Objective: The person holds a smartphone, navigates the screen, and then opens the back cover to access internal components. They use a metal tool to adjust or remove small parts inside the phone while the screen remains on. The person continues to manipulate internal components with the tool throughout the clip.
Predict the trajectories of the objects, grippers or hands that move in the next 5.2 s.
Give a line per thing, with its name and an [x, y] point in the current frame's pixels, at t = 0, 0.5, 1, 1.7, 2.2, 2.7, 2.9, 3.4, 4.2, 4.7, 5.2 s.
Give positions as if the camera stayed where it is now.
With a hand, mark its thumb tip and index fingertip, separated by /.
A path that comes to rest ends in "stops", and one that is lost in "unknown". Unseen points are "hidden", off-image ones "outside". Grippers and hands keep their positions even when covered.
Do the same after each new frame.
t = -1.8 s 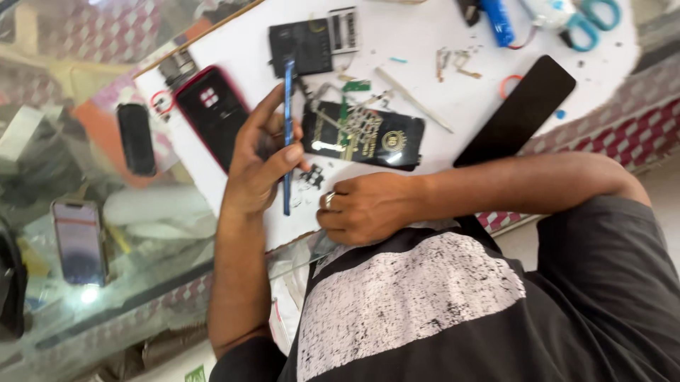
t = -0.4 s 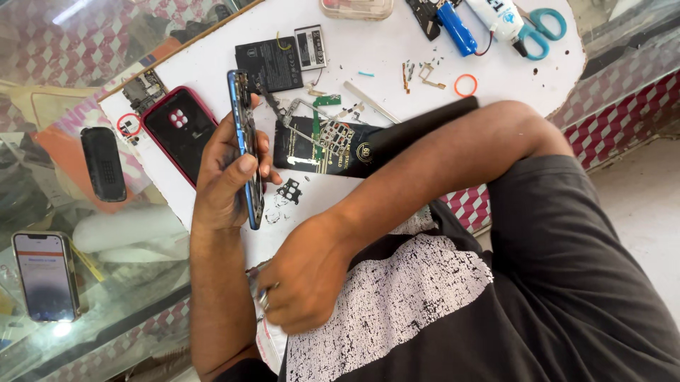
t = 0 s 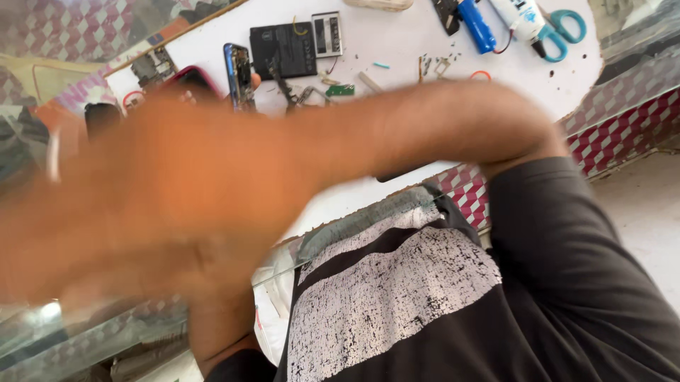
blue smartphone with open back: [238, 79] [263, 143] [256, 132] [266, 131] [288, 145] [306, 142] [306, 147] [307, 151] [307, 166] stops
flat black phone panel: [398, 173] [398, 173] [410, 139] [348, 171] [378, 174] stops
small metal blade: hidden hidden hidden hidden [347, 16] [338, 99] [337, 103] [338, 110] [332, 115] stops
left hand: [252, 140]/[250, 88] [274, 157]/[261, 86] [263, 147]/[259, 85] [267, 149]/[263, 88] [293, 160]/[289, 92] [319, 167]/[303, 99] [319, 170]/[303, 102] [320, 173]/[305, 107] [277, 145]/[352, 148] stops
right hand: [139, 275]/[79, 271] [404, 65]/[407, 61] [404, 187]/[404, 179] [367, 168]/[362, 158] [359, 4]/outside [350, 91]/[362, 85] [346, 98]/[359, 90] [342, 105]/[357, 102] [333, 110]/[344, 109] stops

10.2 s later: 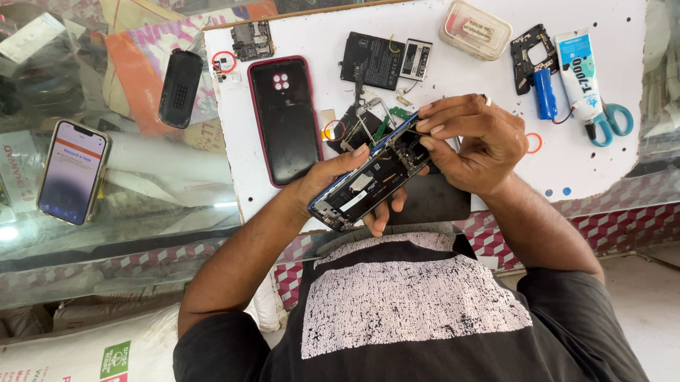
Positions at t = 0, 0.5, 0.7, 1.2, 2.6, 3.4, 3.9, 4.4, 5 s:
small metal blade: [421, 133] [441, 111] [440, 115] hidden [411, 127] stops
left hand: [363, 144]/[416, 172] [354, 134]/[417, 167] [351, 131]/[416, 166] [355, 137]/[416, 166] [361, 138]/[415, 167] stops
right hand: [421, 134]/[441, 132] [444, 112]/[467, 112] [445, 114]/[466, 112] [494, 98]/[501, 86] [415, 127]/[423, 124] [410, 127]/[418, 127] stops

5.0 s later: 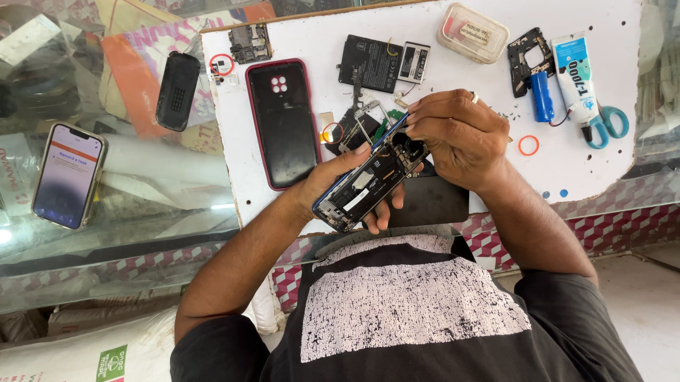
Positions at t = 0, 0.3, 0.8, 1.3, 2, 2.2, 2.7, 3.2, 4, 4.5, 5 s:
blue smartphone with open back: [370, 174] [370, 173] [371, 173] [371, 173] [374, 170] [371, 167] [359, 152] [338, 131] [338, 128] [334, 125] [334, 123]
small metal blade: [405, 132] [405, 130] [410, 126] [411, 126] [454, 95] [441, 93] [423, 107] [424, 94] [416, 93] stops
left hand: [362, 143]/[412, 170] [362, 142]/[411, 170] [361, 141]/[416, 170] [360, 142]/[415, 170] [363, 153]/[408, 160] [360, 152]/[407, 152] [336, 135]/[400, 140] [305, 124]/[376, 107] [307, 119]/[377, 107] [299, 116]/[370, 106] [300, 115]/[371, 102]
right hand: [406, 124]/[413, 129] [411, 120]/[414, 126] [416, 121]/[420, 123] [417, 119]/[421, 123] [460, 88]/[466, 87] [454, 92]/[461, 92] [424, 110]/[421, 102] [434, 98]/[433, 91] [422, 112]/[417, 107] [422, 112]/[415, 110] [420, 111]/[416, 104]

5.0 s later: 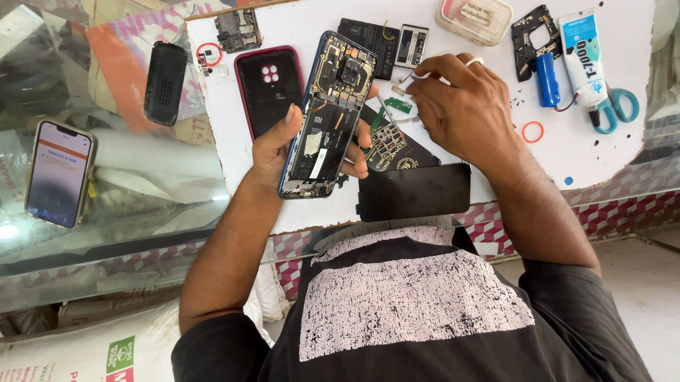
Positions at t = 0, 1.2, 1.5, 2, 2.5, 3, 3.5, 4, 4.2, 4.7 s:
blue smartphone with open back: [327, 116] [374, 165] [374, 166] [374, 162] [375, 163] stops
left hand: [289, 109]/[367, 90] [375, 165]/[401, 131] [375, 167]/[404, 135] [366, 149]/[402, 145] [371, 156]/[404, 147] [380, 169]/[404, 142] [382, 171]/[403, 137] [376, 166]/[405, 141] stops
right hand: [419, 98]/[415, 91] [408, 128]/[395, 104] [408, 122]/[397, 104] [408, 127]/[395, 105] [407, 126]/[395, 111] [407, 134]/[399, 119] [410, 132]/[400, 119] [412, 129]/[395, 108] stops

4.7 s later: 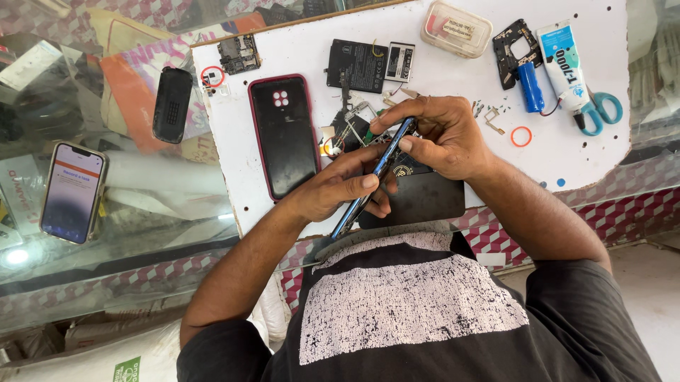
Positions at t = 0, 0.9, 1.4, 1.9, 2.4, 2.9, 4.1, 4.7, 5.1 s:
blue smartphone with open back: [373, 177] [379, 174] [378, 175] [377, 178] [361, 156] [363, 152] [371, 153] stops
silver metal tweezers: hidden hidden hidden hidden [445, 130] [442, 122] [532, 98] [499, 120] [486, 143]
left hand: [372, 177]/[400, 151] [393, 198]/[385, 131] [392, 199]/[380, 130] [389, 196]/[385, 131] [376, 175]/[360, 113] [380, 171]/[351, 107] [389, 176]/[361, 105] [387, 176]/[365, 109] [387, 176]/[364, 113]
right hand: [403, 140]/[385, 120] [406, 149]/[393, 136] [405, 151]/[394, 136] [403, 147]/[386, 125] [482, 57]/[475, 38] [439, 146]/[460, 143] [503, 104]/[499, 91] [439, 127]/[465, 112] [425, 138]/[447, 125]

